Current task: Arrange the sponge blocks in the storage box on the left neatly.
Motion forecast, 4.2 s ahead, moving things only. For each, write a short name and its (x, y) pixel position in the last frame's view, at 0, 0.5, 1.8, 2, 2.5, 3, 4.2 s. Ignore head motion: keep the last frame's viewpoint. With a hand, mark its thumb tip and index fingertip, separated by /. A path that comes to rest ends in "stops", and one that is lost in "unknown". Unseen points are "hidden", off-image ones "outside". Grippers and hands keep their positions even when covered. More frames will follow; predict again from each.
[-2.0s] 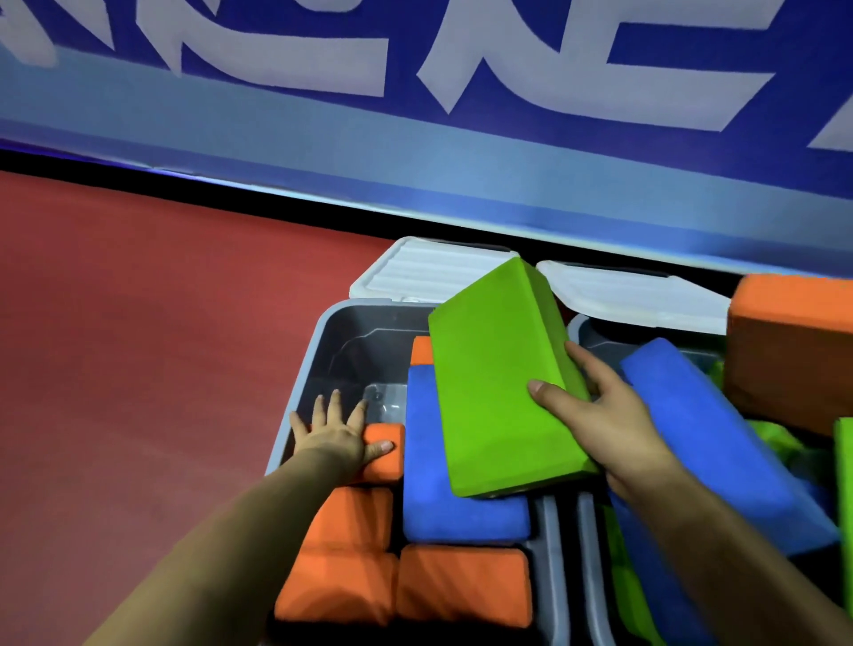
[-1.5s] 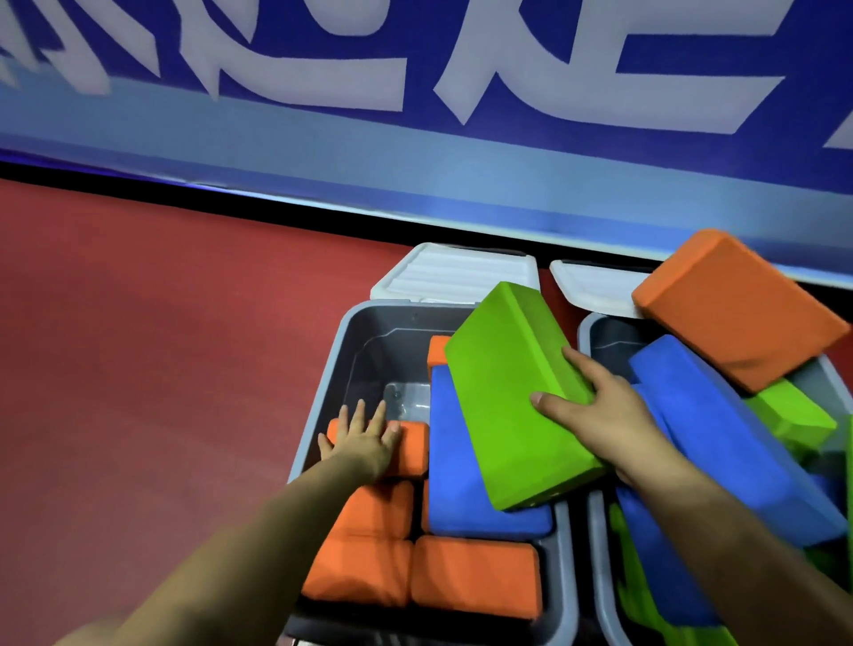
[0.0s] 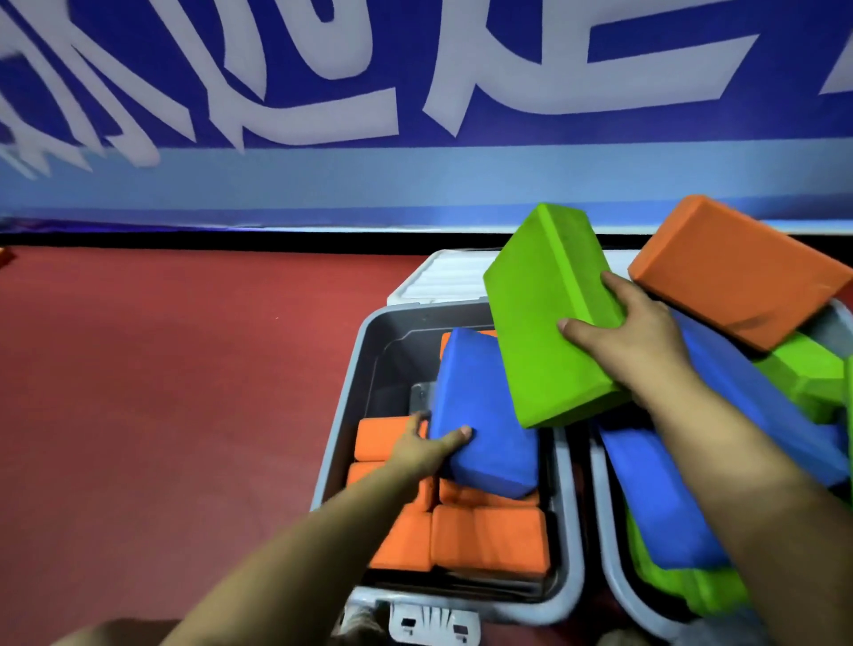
green sponge block: (553, 316) (562, 321) (528, 310) (514, 306) (500, 321) (385, 300) (398, 310)
blue sponge block: (482, 413) (400, 342) (400, 393) (401, 390) (407, 393) (413, 397) (413, 397)
left hand: (470, 424)/(436, 412) (367, 358)/(386, 288) (453, 395)/(418, 374) (450, 388)/(418, 370) (460, 329)/(457, 336) (352, 319)/(368, 277) (419, 299)/(436, 291)
right hand: (558, 320)/(601, 269) (562, 324)/(607, 277) (538, 328)/(578, 279) (522, 324)/(565, 281) (523, 328)/(545, 318) (525, 347)/(551, 305) (512, 341)/(533, 305)

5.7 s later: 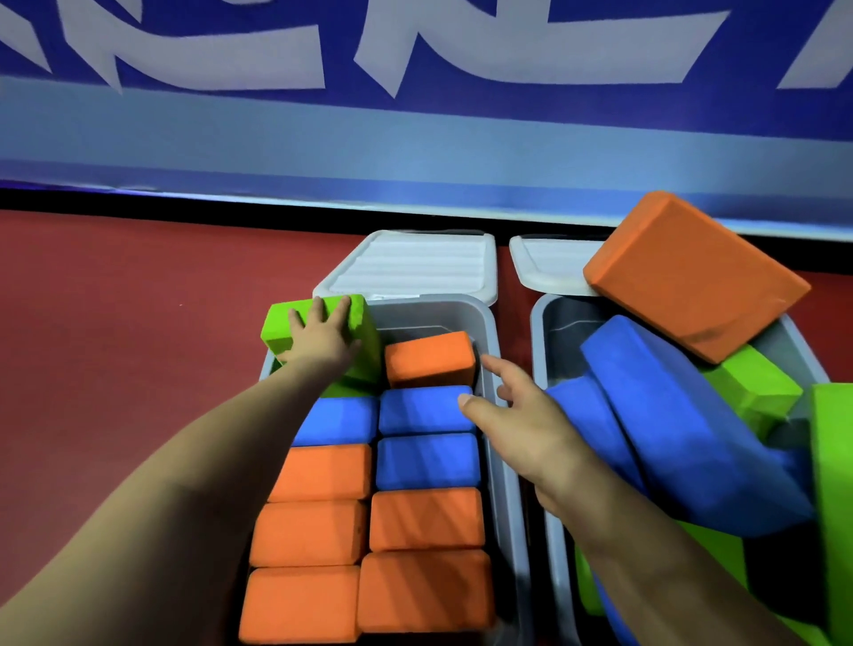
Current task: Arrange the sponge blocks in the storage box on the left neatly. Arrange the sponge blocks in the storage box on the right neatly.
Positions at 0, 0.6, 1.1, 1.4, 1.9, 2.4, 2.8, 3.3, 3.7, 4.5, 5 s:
green sponge block: (324, 340) (329, 360) (331, 377) (337, 364) (336, 370) stops
blue sponge block: (593, 426) (593, 426) (593, 426) (593, 426) (593, 426) (593, 426) (593, 426) (593, 426) (567, 458) (587, 495) (654, 480)
green sponge block: (836, 506) (836, 506) (836, 506) (836, 506) (836, 506) (836, 506) (836, 506) (836, 506) outside outside outside
left hand: (367, 340)/(346, 298) (388, 390)/(362, 343) (381, 419)/(359, 370) (389, 398)/(364, 355) (388, 398)/(367, 368) (529, 535)/(505, 449) outside/(838, 638) outside/(757, 608) (750, 577)/(641, 461) (700, 530)/(647, 436) (758, 480)/(698, 475)
right hand: (472, 388)/(484, 341) (460, 404)/(471, 355) (463, 409)/(475, 363) (476, 404)/(487, 361) (476, 411)/(485, 365) (631, 571)/(631, 510) outside outside outside/(850, 638) outside outside

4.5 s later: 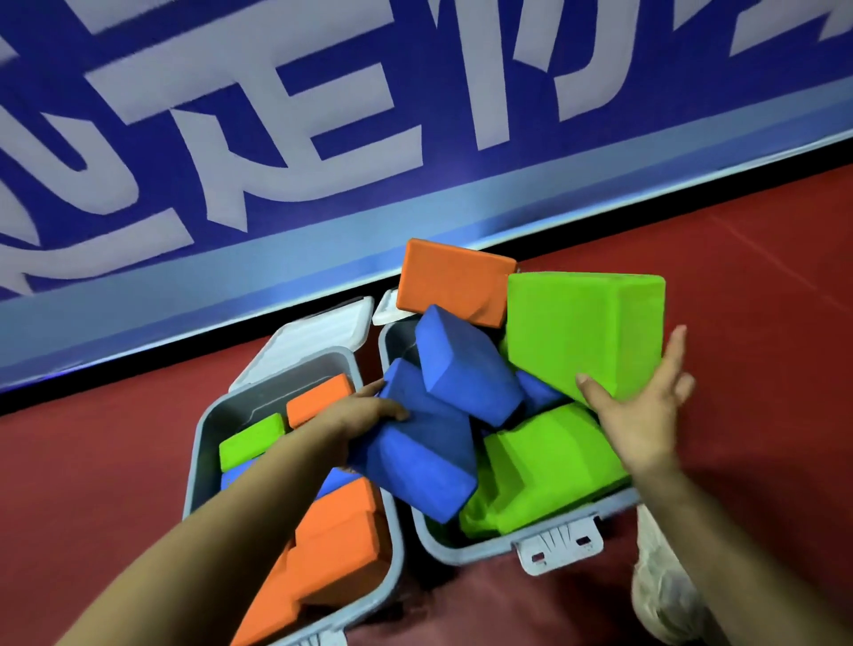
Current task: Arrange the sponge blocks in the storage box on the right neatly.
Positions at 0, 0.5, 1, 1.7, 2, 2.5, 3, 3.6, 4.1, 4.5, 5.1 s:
blue sponge block: (416, 440) (424, 407) (414, 356) (416, 377) (412, 379) (435, 383) (412, 365) (401, 373) stops
green sponge block: (586, 336) (608, 323) (597, 394) (625, 362) (633, 351) (637, 309) (569, 333) (532, 346) (555, 322) (557, 321) (558, 329)
green sponge block: (553, 464) (553, 464) (553, 464) (553, 464) (553, 464) (553, 464) (553, 464) (553, 464) (546, 466) (549, 459) (479, 470)
left hand: (408, 414)/(394, 381) (404, 374)/(398, 387) (388, 337)/(387, 348) (399, 379)/(373, 352) (386, 376)/(362, 358) (406, 376)/(385, 369) (400, 374)/(382, 342) (388, 387)/(360, 370) (520, 481)/(492, 483) (521, 473)/(482, 446) (450, 505)/(457, 430)
right hand: (580, 379)/(677, 332) (606, 365)/(688, 300) (643, 403)/(655, 354) (655, 354)/(712, 314) (663, 348)/(726, 313) (650, 338)/(729, 302) (595, 347)/(643, 309) (549, 361)/(587, 321) (574, 348)/(615, 304) (572, 348)/(612, 305) (576, 351)/(606, 302)

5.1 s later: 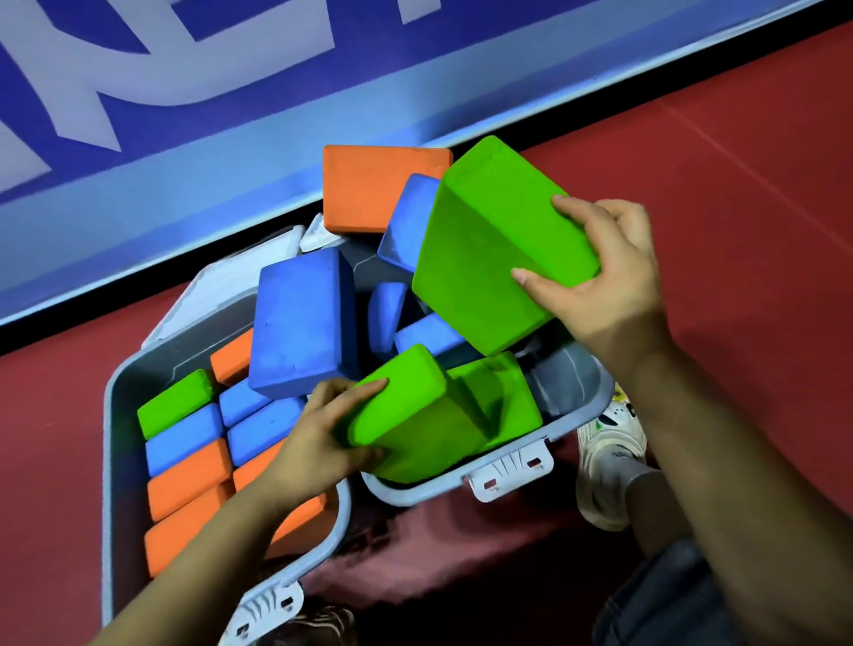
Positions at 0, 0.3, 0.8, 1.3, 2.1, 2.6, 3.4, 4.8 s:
green sponge block: (500, 244) (495, 259) (425, 332) (416, 365) (426, 360) (399, 342) (360, 315) (401, 372)
green sponge block: (416, 416) (448, 418) (435, 439) (435, 439) (447, 427) (408, 411) (373, 402) (419, 448)
green sponge block: (504, 397) (504, 397) (504, 397) (504, 397) (508, 391) (499, 396) (491, 374) (517, 332)
left hand: (387, 456)/(388, 374) (420, 459)/(439, 381) (395, 428)/(386, 398) (409, 414)/(404, 311) (443, 486)/(448, 365) (388, 458)/(405, 346) (345, 433)/(373, 314) (395, 402)/(411, 332)
right hand: (519, 269)/(554, 203) (508, 276)/(535, 207) (451, 352)/(430, 276) (425, 393)/(395, 333) (505, 381)/(506, 385) (482, 372)/(515, 396) (471, 374)/(519, 352) (526, 353)/(531, 251)

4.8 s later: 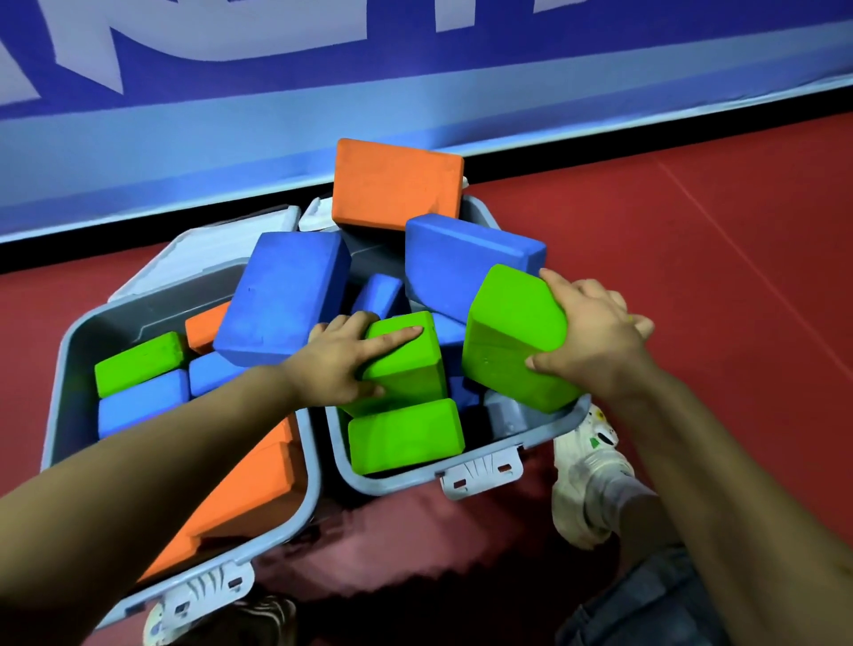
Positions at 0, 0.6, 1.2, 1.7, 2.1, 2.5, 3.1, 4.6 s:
green sponge block: (399, 360) (414, 377) (402, 374) (382, 331) (375, 331) (382, 323) stops
green sponge block: (405, 436) (413, 438) (410, 426) (406, 397) (377, 389) (394, 360) (373, 361) (406, 354)
green sponge block: (520, 336) (466, 285) (431, 264) (531, 313) (460, 370) (410, 412) (395, 407) (423, 430)
left hand: (386, 389)/(415, 322) (436, 407)/(440, 365) (390, 471)/(401, 390) (374, 408)/(379, 343) (371, 397)/(375, 341) (362, 380)/(372, 345) (355, 378)/(348, 364) (366, 384)/(363, 336)
right hand: (523, 358)/(541, 263) (463, 301)/(492, 212) (449, 297)/(484, 200) (549, 347)/(549, 239) (505, 401)/(466, 292) (434, 444)/(391, 353) (422, 445)/(378, 345) (458, 467)/(402, 366)

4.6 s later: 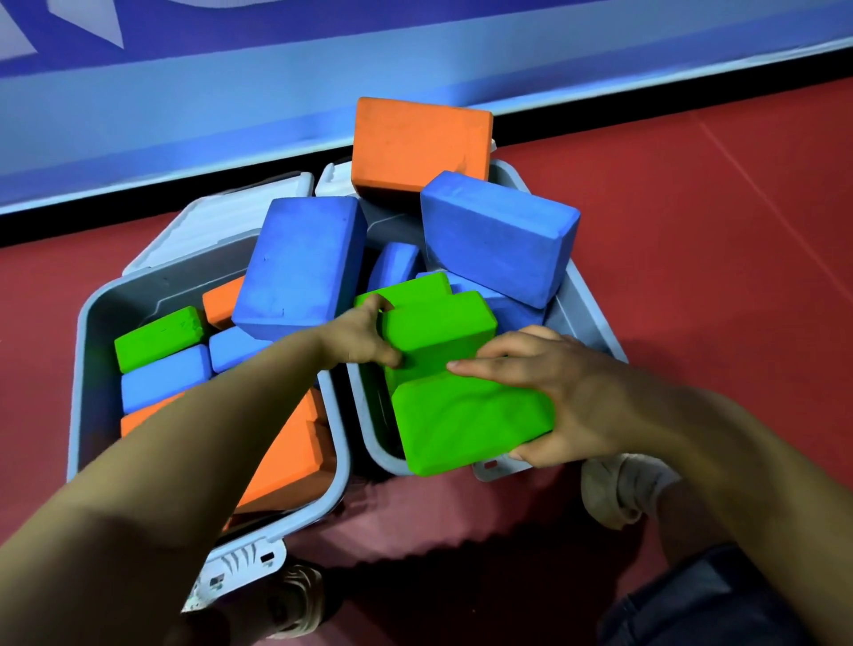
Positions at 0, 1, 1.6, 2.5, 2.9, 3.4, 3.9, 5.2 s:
blue sponge block: (498, 237) (498, 237) (498, 237) (498, 237) (498, 237) (498, 237) (536, 245) (558, 313)
green sponge block: (437, 333) (418, 330) (446, 309) (427, 330) (421, 349) (418, 347) (445, 362) (445, 362)
green sponge block: (469, 420) (428, 404) (450, 407) (434, 409) (431, 420) (431, 417) (446, 417) (446, 417)
left hand: (395, 364)/(389, 313) (387, 363)/(377, 309) (392, 332)/(386, 275) (401, 395)/(370, 291) (407, 416)/(364, 306) (392, 411)/(355, 308) (516, 253)/(534, 168) (567, 329)/(520, 262)
right hand: (507, 458)/(447, 351) (457, 439)/(411, 345) (483, 447)/(449, 342) (463, 439)/(432, 356) (458, 455)/(432, 381) (454, 443)/(426, 374) (580, 268)/(595, 238) (621, 205)/(592, 238)

